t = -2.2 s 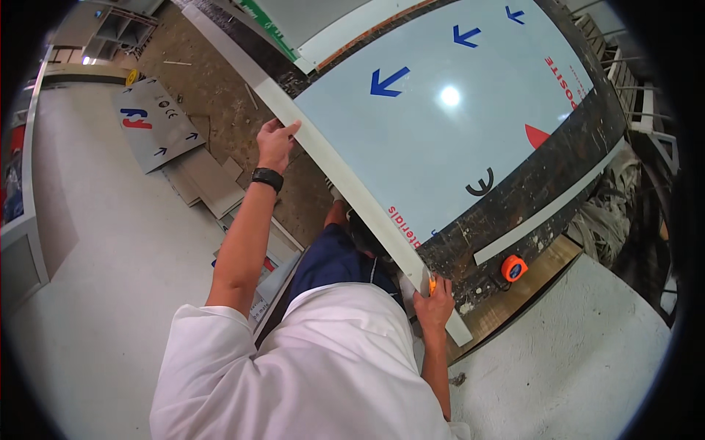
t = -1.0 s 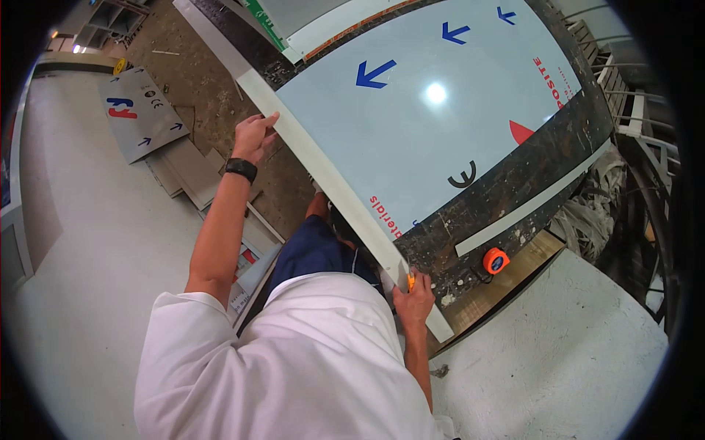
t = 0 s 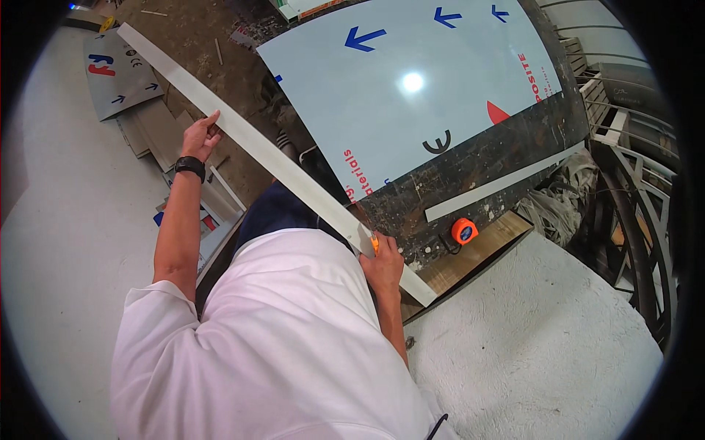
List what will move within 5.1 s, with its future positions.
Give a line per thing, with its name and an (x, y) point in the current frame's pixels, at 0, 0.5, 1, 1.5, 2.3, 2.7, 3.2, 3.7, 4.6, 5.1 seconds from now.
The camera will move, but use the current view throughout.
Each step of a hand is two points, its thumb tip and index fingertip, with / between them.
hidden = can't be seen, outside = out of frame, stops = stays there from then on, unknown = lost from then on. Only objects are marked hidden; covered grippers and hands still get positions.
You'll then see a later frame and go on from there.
long white aluminium bar: (259, 148) (268, 150) (267, 152) (315, 96) outside outside outside outside outside outside
orange tape measure: (464, 231) (464, 231) (464, 231) (464, 231) (464, 231) (464, 231) (464, 231) (464, 232) (413, 202) (318, 192)
orange utility knife: (374, 243) (377, 243) (378, 235) (423, 132) (412, 184) (422, 210) (439, 235) (472, 246) (431, 223) (367, 184)
left hand: (218, 115)/(217, 118) (219, 111)/(219, 114) (215, 111)/(217, 114) (218, 93)/(227, 99) (183, 77)/(191, 77) (188, 59)/(194, 58) (215, 52)/(224, 54) (202, 36)/(213, 44) (325, 161)/(337, 150) (317, 215)/(333, 180)
right hand: (367, 254)/(375, 233) (368, 254)/(377, 234) (378, 250)/(384, 225) (438, 140)/(437, 108) (398, 187)/(411, 173) (407, 210)/(420, 204) (429, 233)/(442, 234) (460, 227)/(465, 244) (395, 215)/(420, 202) (337, 193)/(342, 186)

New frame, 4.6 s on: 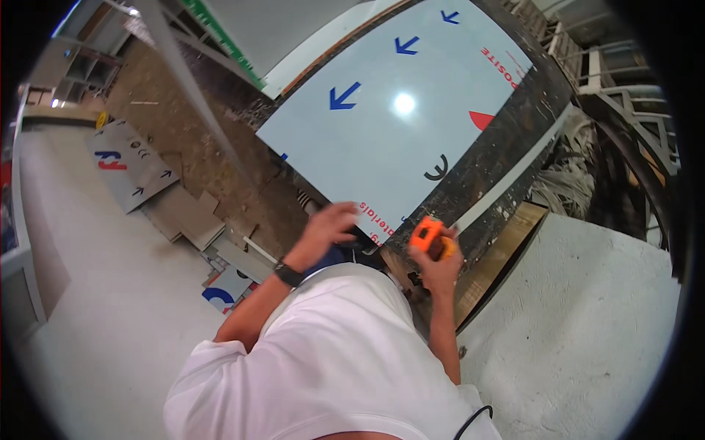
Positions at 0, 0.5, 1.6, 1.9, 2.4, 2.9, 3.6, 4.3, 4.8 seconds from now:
orange tape measure: (426, 234) (346, 249) (268, 286) (269, 291) (278, 281) (300, 226) (269, 175) (253, 188) (266, 157)
orange utility knife: (447, 246) (384, 232) (536, 237) (527, 228) (517, 209) (345, 202) (293, 164) (371, 125) (360, 177)
left hand: (345, 222)/(353, 209) (350, 269)/(356, 237) (267, 273)/(268, 265) (276, 282)/(273, 279) (281, 281)/(283, 280) (301, 225)/(303, 227) (270, 178)/(272, 180) (251, 188)/(254, 192) (264, 157)/(265, 162)
right hand: (415, 249)/(433, 231) (362, 246)/(365, 239) (546, 221)/(546, 220) (532, 209)/(532, 208) (527, 183)/(523, 183) (328, 199)/(335, 203) (282, 161)/(290, 169) (366, 98)/(366, 106) (359, 155)/(358, 157)

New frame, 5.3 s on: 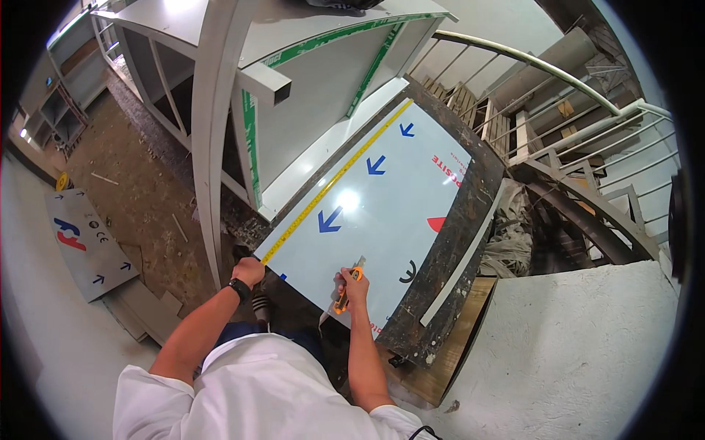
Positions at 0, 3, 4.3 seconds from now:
orange tape measure: (257, 265) (254, 277) (349, 337)
orange utility knife: (348, 288) (350, 287) (433, 349)
left hand: (256, 266)/(254, 273) (260, 270)/(259, 277) (351, 336)/(346, 344)
right hand: (344, 270)/(343, 271) (347, 268)/(347, 271) (436, 332)/(435, 333)

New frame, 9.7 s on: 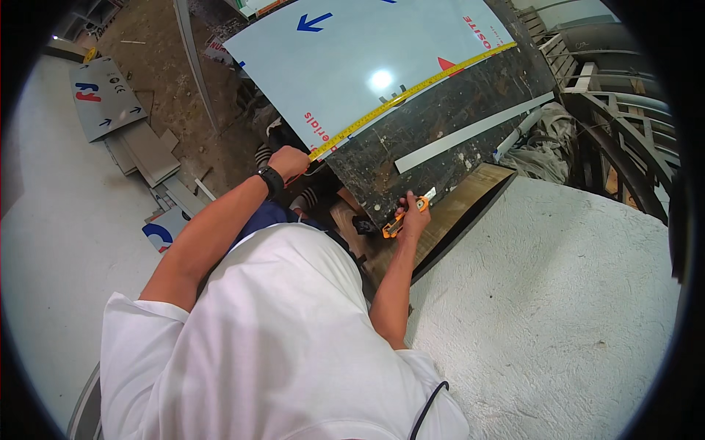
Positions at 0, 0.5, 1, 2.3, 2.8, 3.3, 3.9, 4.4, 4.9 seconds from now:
orange utility knife: (405, 217) (405, 217) hidden (335, 148) stops

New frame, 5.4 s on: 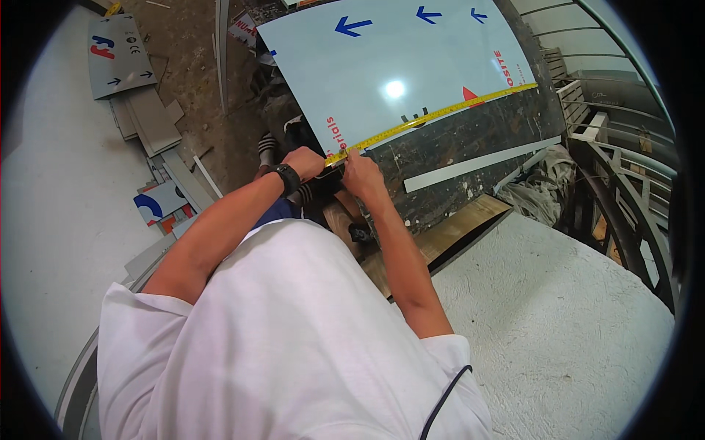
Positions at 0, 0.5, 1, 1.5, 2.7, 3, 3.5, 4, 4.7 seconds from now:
long white aluminium bar: (222, 46) (222, 46) (222, 46) (222, 46) (222, 46) (222, 46) (222, 46) (222, 46) outside
orange tape measure: (321, 166) (323, 169) (333, 181) (326, 193) (330, 189) (327, 199) (347, 191) (401, 196) hidden
orange utility knife: (347, 157) (406, 189) (426, 172) (419, 171) (361, 192) (355, 197) (368, 206) (385, 231) hidden
left hand: (312, 167)/(309, 176) (313, 173)/(310, 181) (325, 187)/(321, 194) (328, 195)/(325, 200) (332, 192)/(332, 194) (337, 189)/(334, 181) (358, 179)/(360, 170) (294, 123)/(296, 119) (237, 16)/(223, 0)
right hand: (347, 164)/(353, 165) (405, 159)/(407, 169) (429, 144)/(431, 151) (421, 149)/(427, 153) (358, 173)/(363, 179) (346, 183)/(350, 184) (346, 202)/(364, 183) (387, 196)/(410, 188) unknown

